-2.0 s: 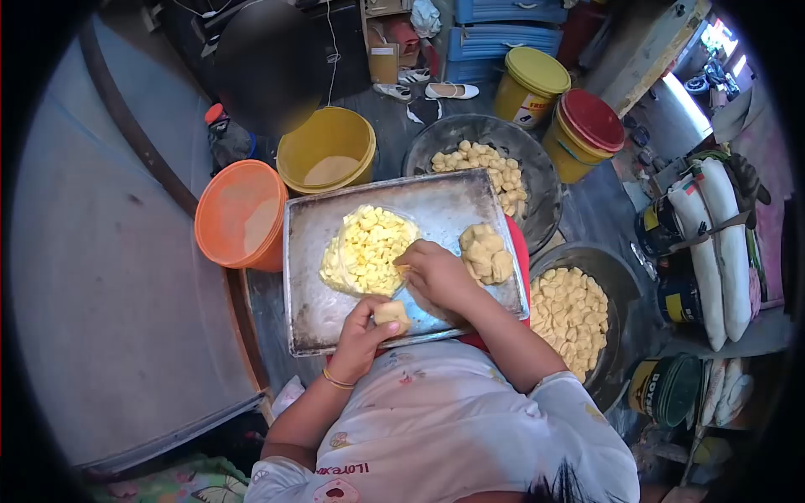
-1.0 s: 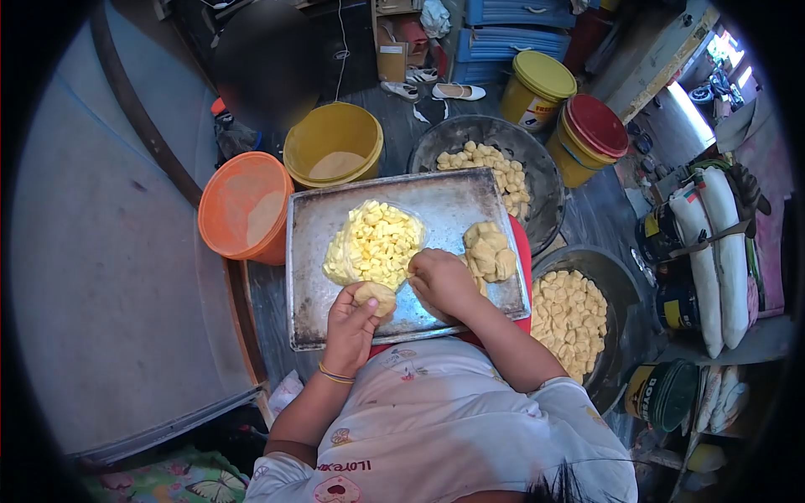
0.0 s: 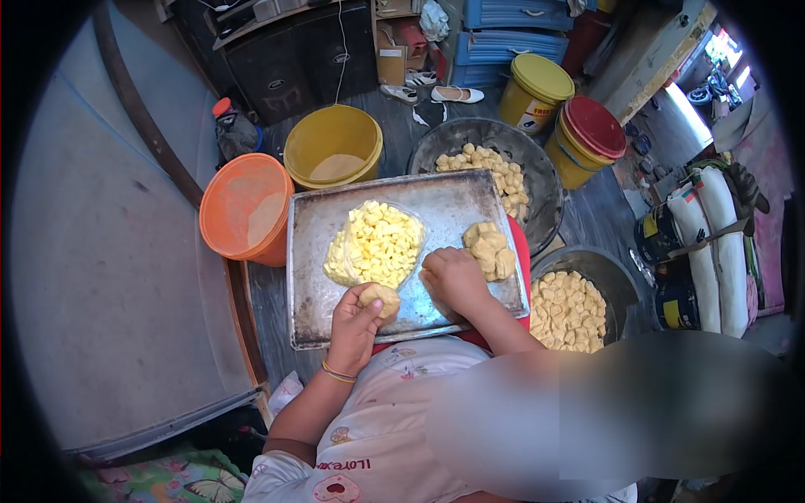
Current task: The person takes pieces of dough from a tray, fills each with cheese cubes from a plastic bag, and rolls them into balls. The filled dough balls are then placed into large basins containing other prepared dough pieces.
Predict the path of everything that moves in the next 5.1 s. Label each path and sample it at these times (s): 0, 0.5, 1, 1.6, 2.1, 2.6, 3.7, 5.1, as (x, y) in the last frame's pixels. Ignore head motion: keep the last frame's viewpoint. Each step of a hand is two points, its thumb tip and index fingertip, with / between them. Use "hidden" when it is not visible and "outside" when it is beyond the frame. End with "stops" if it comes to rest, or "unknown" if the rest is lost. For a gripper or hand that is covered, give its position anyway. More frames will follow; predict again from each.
dough piece: (380, 299) (390, 300) (400, 329) hidden hidden hidden hidden hidden
dough piece: hidden hidden hidden hidden (442, 282) (453, 261) (378, 294) hidden
clump of dough pieces: hidden (471, 279) (471, 279) (460, 278) (435, 307) (442, 281) (408, 323) (408, 323)
left hand: (378, 300)/(376, 286) (387, 301)/(387, 285) (390, 291)/(364, 243) (396, 293)/(402, 282) (438, 331)/(439, 293) (439, 314)/(428, 265) (377, 295)/(381, 287) (398, 306)/(397, 298)
right hand: (426, 275)/(429, 270) (408, 298)/(405, 280) (406, 346)/(395, 322) (461, 291)/(454, 276) (446, 291)/(437, 273) (472, 256)/(465, 239) (403, 309)/(400, 296) (482, 287)/(466, 263)

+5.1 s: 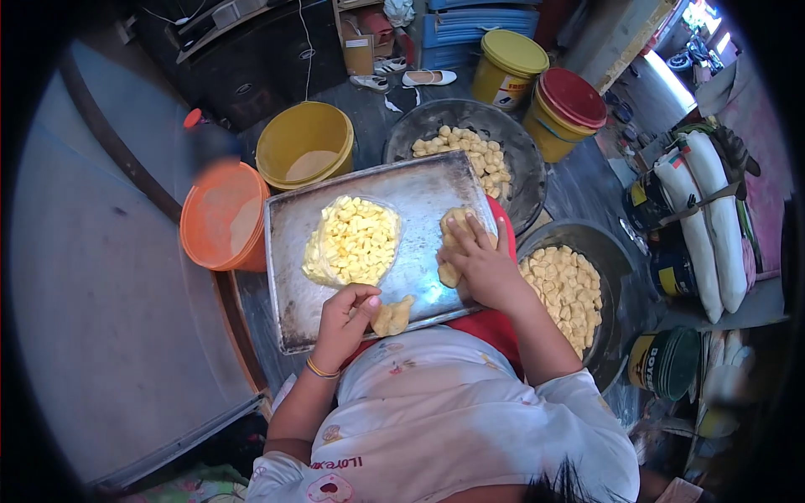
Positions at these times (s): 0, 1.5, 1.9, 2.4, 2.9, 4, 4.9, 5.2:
dough piece: hidden (323, 295) (341, 298) (345, 292) (341, 296) (377, 290) hidden hidden
left hand: (377, 302)/(376, 294) (310, 297)/(329, 277) (329, 298)/(350, 284) (335, 293)/(350, 276) (321, 286)/(337, 257) (359, 290)/(358, 282) (358, 313)/(347, 312) (351, 315)/(358, 292)
right hand: (464, 274)/(444, 251) (361, 261)/(354, 251) (369, 252)/(368, 243) (364, 270)/(354, 258) (352, 313)/(336, 288) (385, 303)/(368, 267) (381, 265)/(374, 253) (374, 280)/(373, 264)

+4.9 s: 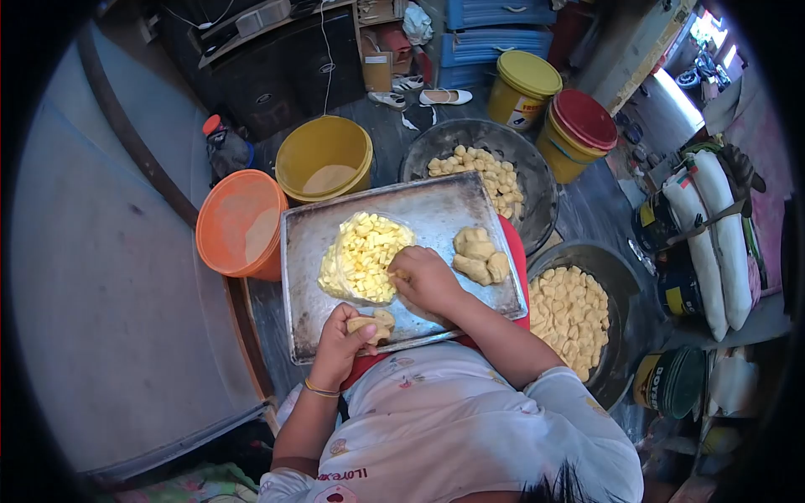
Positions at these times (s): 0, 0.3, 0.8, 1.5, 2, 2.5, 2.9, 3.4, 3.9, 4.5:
dough piece: (365, 328) (374, 320) (370, 317) (383, 331) (544, 235) hidden hidden hidden hidden hidden
dough piece: (384, 318) (384, 318) hidden hidden (413, 311) (375, 324) (345, 313) (351, 303) (374, 348) (534, 175)
cheese cube: hidden (391, 283) (395, 310) hidden hidden hidden hidden hidden hidden hidden
left hand: (374, 325)/(362, 325) (367, 327)/(375, 305) (369, 329)/(372, 296) (366, 314)/(358, 271) (412, 329)/(410, 301) (381, 331)/(375, 314) (345, 318)/(335, 301) (347, 305)/(346, 285) (316, 306)/(323, 264) (350, 296)/(360, 278)
right hand: (397, 281)/(390, 268) (392, 294)/(391, 279) (402, 324)/(396, 304) (382, 348)/(373, 328) (561, 227)/(556, 218) (392, 299)/(378, 284) (379, 298)/(378, 289) (366, 321)/(357, 295) (380, 366)/(382, 352) (508, 233)/(522, 205)

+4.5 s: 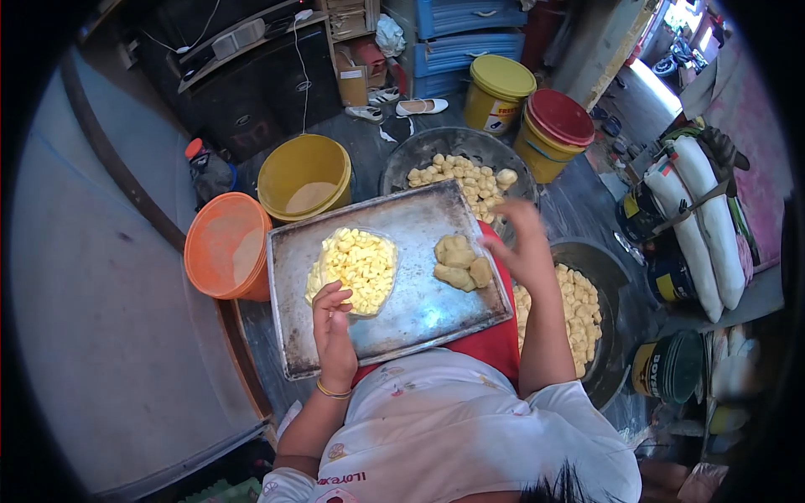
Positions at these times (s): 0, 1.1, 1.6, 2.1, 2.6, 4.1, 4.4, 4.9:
dough piece: hidden (353, 324) (342, 315) (464, 259) hidden hidden hidden hidden
left hand: (333, 311)/(343, 293) (352, 327)/(345, 302) (340, 318)/(331, 290) (368, 342)/(337, 274) (376, 335)/(368, 289) (344, 323)/(353, 317) (346, 323)/(354, 316) (340, 319)/(352, 305)
right hand: (484, 238)/(496, 209) (376, 283)/(375, 272) (357, 335)/(348, 312) (445, 260)/(462, 250) (463, 268)/(453, 259) (380, 281)/(379, 274) (386, 279)/(386, 273) (359, 335)/(349, 308)

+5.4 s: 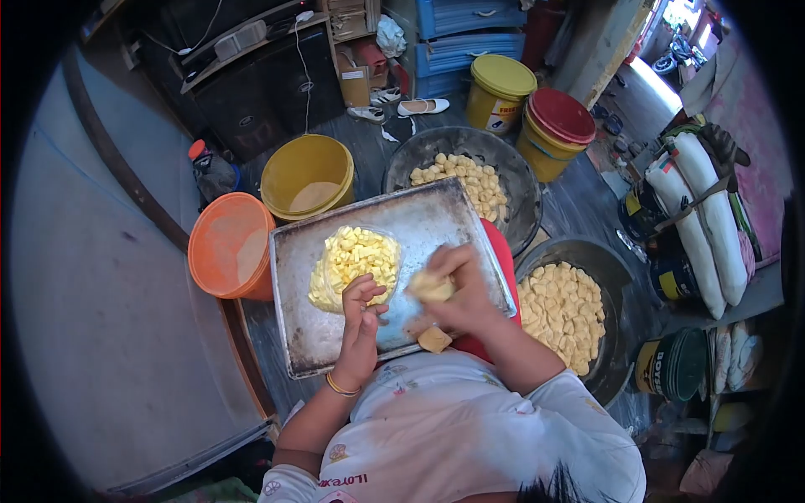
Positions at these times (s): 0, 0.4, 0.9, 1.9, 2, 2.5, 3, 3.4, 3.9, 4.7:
dough piece: (462, 271) (463, 270) (383, 315) (365, 309) (372, 318) (386, 325) (480, 165) hidden hidden hidden
dough piece: (434, 338) (434, 338) (434, 338) (434, 338) (434, 338) (436, 339) (438, 339) (416, 333) (357, 318) (380, 311)
left hand: (363, 315)/(372, 282) (376, 313)/(389, 299) (383, 314)/(385, 297) (363, 323)/(359, 289) (373, 329)/(370, 294) (376, 319)/(380, 293) (437, 348)/(442, 325) (420, 349)/(424, 327) (355, 317)/(350, 305) (379, 327)/(377, 303)
right hand: (412, 302)/(433, 272) (472, 270)/(471, 240) (394, 279)/(389, 267) (382, 331)/(369, 312) (388, 335)/(377, 319) (392, 343)/(386, 313) (461, 237)/(471, 202) (397, 283)/(391, 272) (380, 277)/(380, 271) (384, 308)/(377, 296)

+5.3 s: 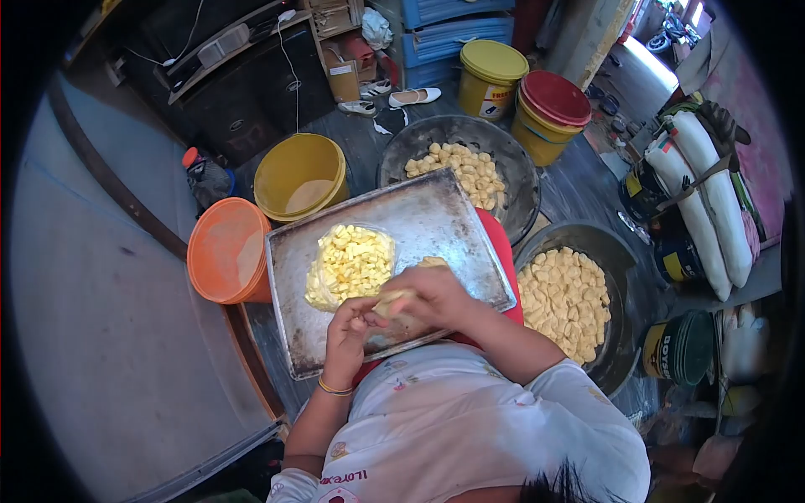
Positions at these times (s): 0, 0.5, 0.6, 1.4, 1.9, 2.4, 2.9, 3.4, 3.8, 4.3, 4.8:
dough piece: hidden (435, 295) (433, 296) (353, 312) (358, 306) (361, 319) hidden hidden hidden hidden hidden
dough piece: hidden hidden hidden hidden hidden (420, 280) (420, 280) (378, 327) (354, 312) (349, 304) (361, 317)
dough piece: hidden hidden hidden (435, 270) (435, 270) (435, 270) (435, 270) (408, 298) (420, 288) (435, 276) (435, 276)
left hand: (367, 320)/(377, 313) (374, 313)/(391, 307) (377, 315)/(394, 310) (348, 315)/(343, 296) (357, 319)/(353, 293) (364, 320)/(354, 309) (400, 347)/(400, 311) (383, 328)/(379, 312) (347, 319)/(347, 299) (348, 313)/(345, 299) (359, 319)/(353, 296)
right hand: (391, 310)/(386, 287) (437, 307)/(434, 285) (429, 303)/(425, 279) (372, 274)/(373, 269) (366, 307)/(359, 287) (368, 333)/(351, 308) (455, 232)/(452, 210) (413, 306)/(401, 290) (378, 263)/(376, 251) (369, 304)/(359, 288) (377, 330)/(364, 315)

